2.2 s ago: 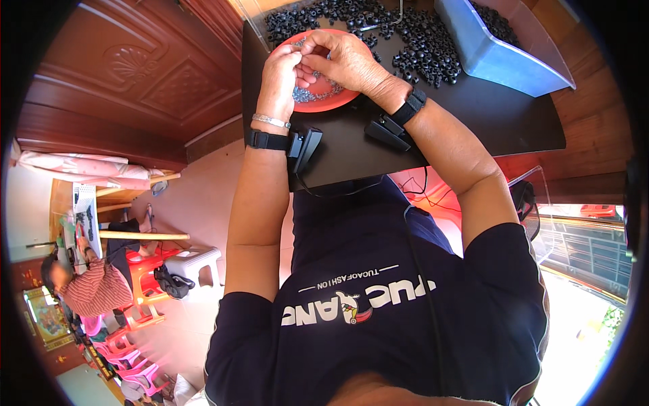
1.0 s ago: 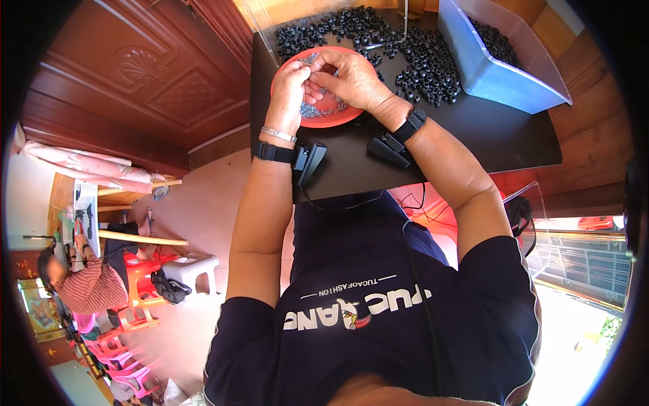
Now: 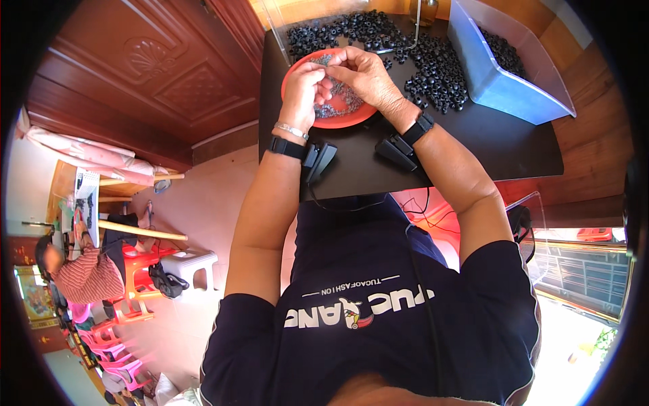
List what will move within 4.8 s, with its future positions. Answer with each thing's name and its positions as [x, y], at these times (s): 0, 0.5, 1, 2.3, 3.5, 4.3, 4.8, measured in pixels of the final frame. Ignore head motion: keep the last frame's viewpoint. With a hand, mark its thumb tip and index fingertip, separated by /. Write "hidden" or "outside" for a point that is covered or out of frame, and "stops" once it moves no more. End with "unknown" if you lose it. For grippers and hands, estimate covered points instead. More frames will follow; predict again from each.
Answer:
left hand: [320, 70]/[326, 71] [295, 63]/[305, 65] [293, 61]/[303, 64] [318, 65]/[327, 70] [315, 66]/[328, 66] [317, 67]/[333, 66] [314, 66]/[328, 66]
right hand: [329, 71]/[331, 68] [329, 77]/[325, 72] [323, 98]/[314, 92] [331, 76]/[331, 62] [331, 74]/[329, 60] [329, 79]/[325, 63] [326, 79]/[324, 63]

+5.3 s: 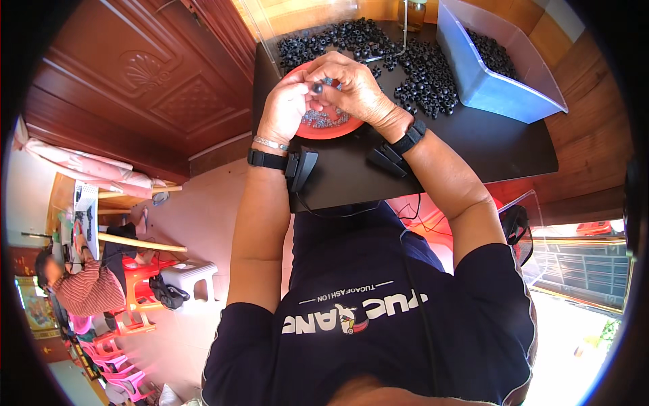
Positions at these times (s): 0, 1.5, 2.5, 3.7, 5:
right hand: [316, 90]/[312, 78] [334, 107]/[328, 100] [316, 85]/[309, 76] [318, 84]/[316, 72] [320, 83]/[314, 70]

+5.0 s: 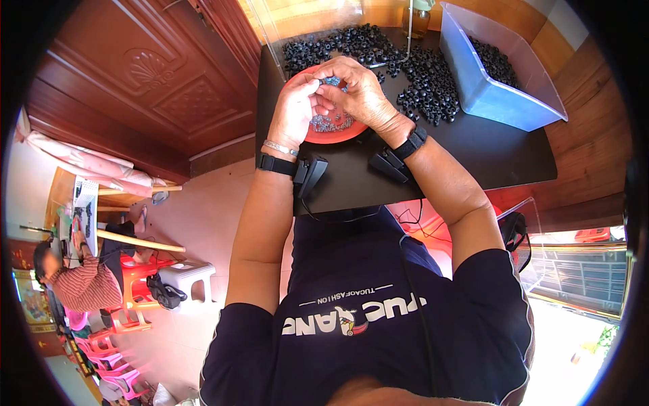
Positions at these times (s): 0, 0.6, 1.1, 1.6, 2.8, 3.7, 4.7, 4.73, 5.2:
small black plastic cap: [321, 82] [317, 82] [286, 75] [296, 77] stops
left hand: [312, 80]/[321, 83] [303, 80]/[319, 75] [276, 76]/[290, 76] [285, 77]/[299, 79] stops
right hand: [324, 88]/[318, 75] [319, 92]/[318, 76] [324, 102]/[321, 97] [329, 119]/[327, 113] [326, 106]/[322, 101] [334, 107]/[330, 104] stops

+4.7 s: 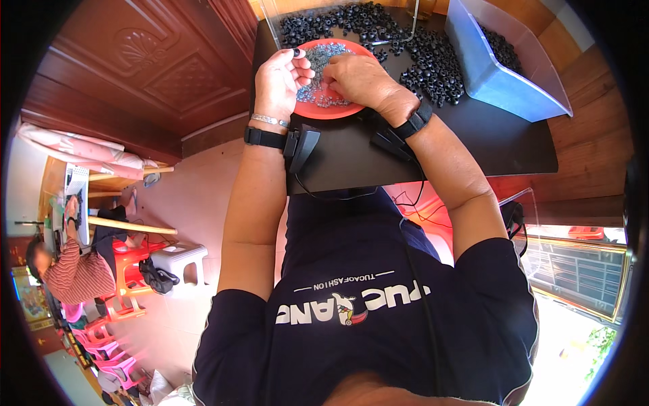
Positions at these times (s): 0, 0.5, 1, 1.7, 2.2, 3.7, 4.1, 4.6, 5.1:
small black plastic cap: [297, 52] [295, 54] hidden hidden [297, 54] [315, 57] [315, 61] [315, 53] [302, 53]
right hand: [334, 84]/[332, 81] [335, 81]/[334, 78] [340, 78]/[337, 73] [339, 77]/[336, 75] [330, 70]/[330, 66] [325, 59]/[330, 53] [323, 66]/[320, 53] [327, 56]/[325, 49] [356, 54]/[358, 49]

